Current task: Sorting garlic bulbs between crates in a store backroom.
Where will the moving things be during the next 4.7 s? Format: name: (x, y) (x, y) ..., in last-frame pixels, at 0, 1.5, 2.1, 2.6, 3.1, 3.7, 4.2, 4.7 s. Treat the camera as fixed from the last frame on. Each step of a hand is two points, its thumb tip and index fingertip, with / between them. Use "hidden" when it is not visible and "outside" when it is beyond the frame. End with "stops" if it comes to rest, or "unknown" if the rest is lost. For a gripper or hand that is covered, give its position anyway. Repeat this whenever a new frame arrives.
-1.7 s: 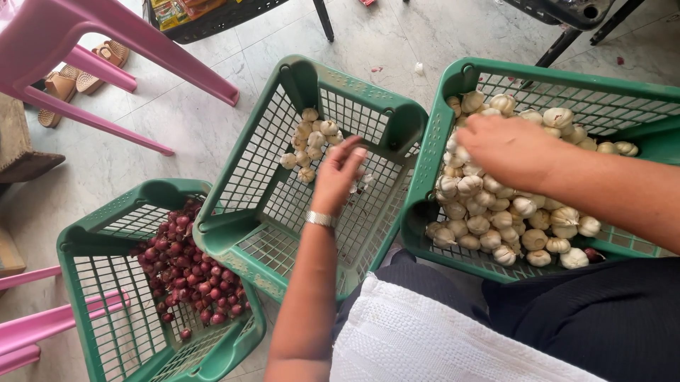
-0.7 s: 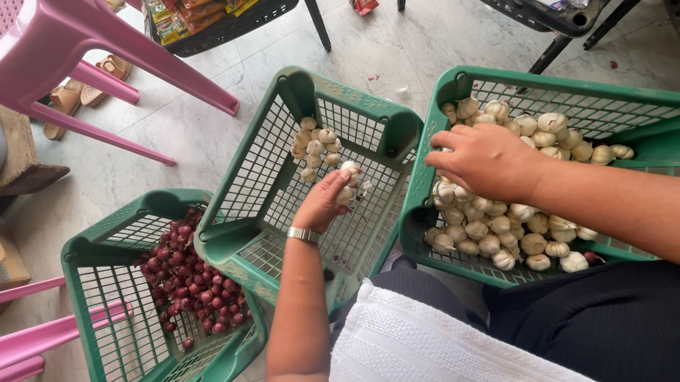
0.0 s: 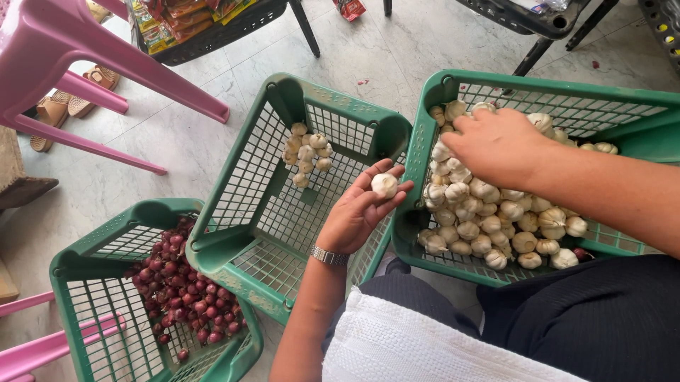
white garlic bulb: (301, 179) (331, 176) (373, 186) (404, 193) (423, 196) hidden hidden hidden
white garlic bulb: (323, 163) (323, 163) (323, 163) (323, 163) (323, 163) (331, 176) (334, 180) (418, 182)
left hand: (379, 188)/(391, 161) (329, 201)/(341, 160) (377, 199)/(373, 178) (396, 189)/(407, 172) (413, 196)/(410, 189) (357, 174)/(354, 156) (347, 183)/(335, 178) (409, 188)/(411, 185)
right hand: (470, 155)/(456, 141) (454, 190)/(434, 171) (422, 195)/(390, 177) (459, 177)/(445, 154) (433, 208)/(393, 191) (449, 198)/(425, 183) (434, 196)/(412, 184) (423, 203)/(396, 181)

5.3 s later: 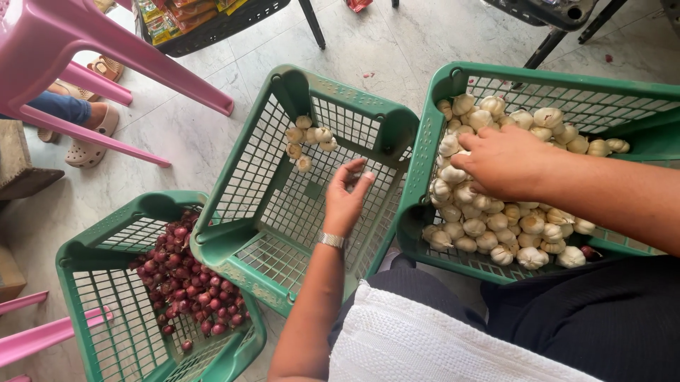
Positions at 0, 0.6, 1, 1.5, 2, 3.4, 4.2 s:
white garlic bulb: (303, 163) (318, 174) (326, 179) (335, 185) (367, 220) stops
white garlic bulb: (323, 135) (323, 135) (323, 135) (338, 142) (383, 188) stops
white garlic bulb: (328, 144) (331, 143) (333, 142) (338, 153) (371, 199) stops
white garlic bulb: hidden hidden hidden hidden (337, 151) hidden (368, 175)
white garlic bulb: (303, 122) (303, 122) (303, 122) (303, 122) hidden (434, 175) hidden
left hand: (371, 174)/(364, 162) (342, 147)/(318, 125) (344, 150)/(322, 126) (348, 164)/(328, 146) (334, 155)/(325, 138) (424, 196)/(412, 147) (367, 177)/(364, 173)
right hand: (475, 192)/(463, 166) (482, 195)/(457, 169) (484, 195)/(457, 170) (483, 197)/(457, 173) (478, 198)/(454, 175) (440, 209)/(415, 191) (449, 196)/(430, 179)

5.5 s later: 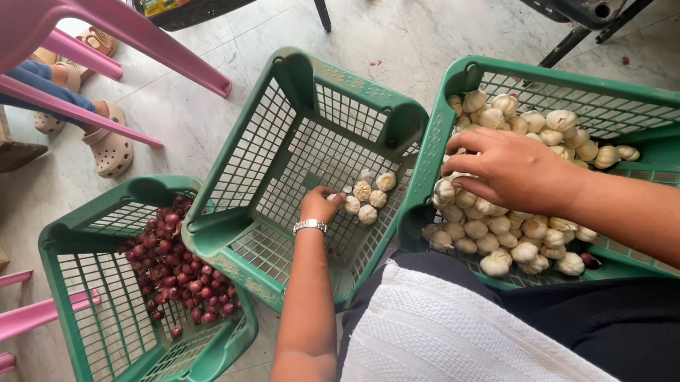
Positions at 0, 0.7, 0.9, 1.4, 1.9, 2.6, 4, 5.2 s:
white garlic bulb: (377, 198) (377, 198) (377, 198) (377, 198) (377, 198) (377, 198) (383, 171) hidden
white garlic bulb: (362, 190) (362, 190) (362, 190) (362, 190) (364, 180) (366, 172) hidden hidden
white garlic bulb: (352, 204) (351, 201) (351, 200) (344, 188) (447, 189) hidden hidden hidden
left hand: (344, 197)/(333, 194) (403, 172)/(400, 158) (369, 190)/(355, 171) (361, 187)/(343, 175) (433, 195)/(420, 137) (375, 172)/(364, 169) (389, 177)/(378, 166) (386, 194)/(378, 174)
right hand: (457, 186)/(447, 174) (462, 175)/(445, 157) (465, 163)/(459, 144) (457, 176)/(443, 157) (452, 207)/(424, 179) (459, 192)/(427, 169) (456, 188)/(426, 155) (474, 171)/(455, 156)

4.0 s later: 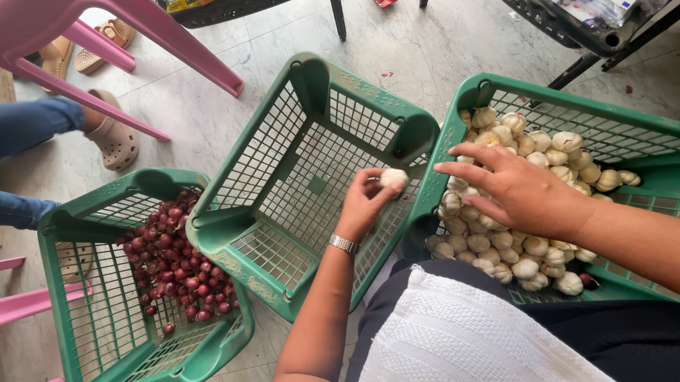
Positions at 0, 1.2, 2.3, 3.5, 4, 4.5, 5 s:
left hand: (397, 186)/(387, 174) (392, 203)/(385, 182) (379, 215)/(366, 208) (441, 213)/(442, 171) (382, 179)/(386, 188) (346, 170)/(387, 155) (404, 257)/(377, 211)
right hand: (466, 201)/(439, 166) (485, 186)/(466, 170) (468, 199)/(473, 156) (460, 224)/(432, 201) (465, 202)/(458, 162) (486, 197)/(468, 152) (520, 170)/(511, 124)

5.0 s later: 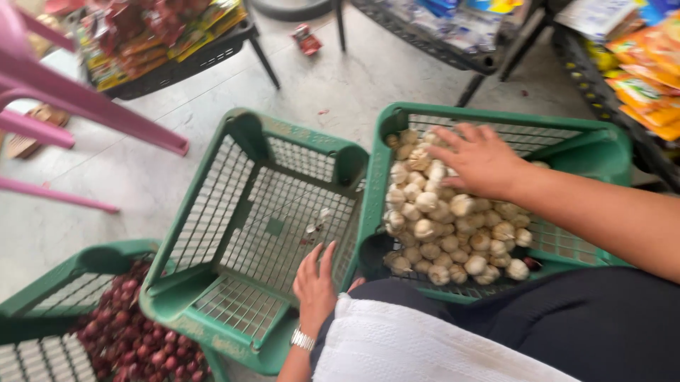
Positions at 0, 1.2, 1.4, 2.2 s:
left hand: (364, 283)/(331, 244) (446, 188)/(456, 139) (435, 191)/(438, 141) (424, 179)/(425, 145)
right hand: (445, 185)/(429, 148) (440, 192)/(443, 136) (444, 189)/(442, 146) (436, 245)/(407, 209)

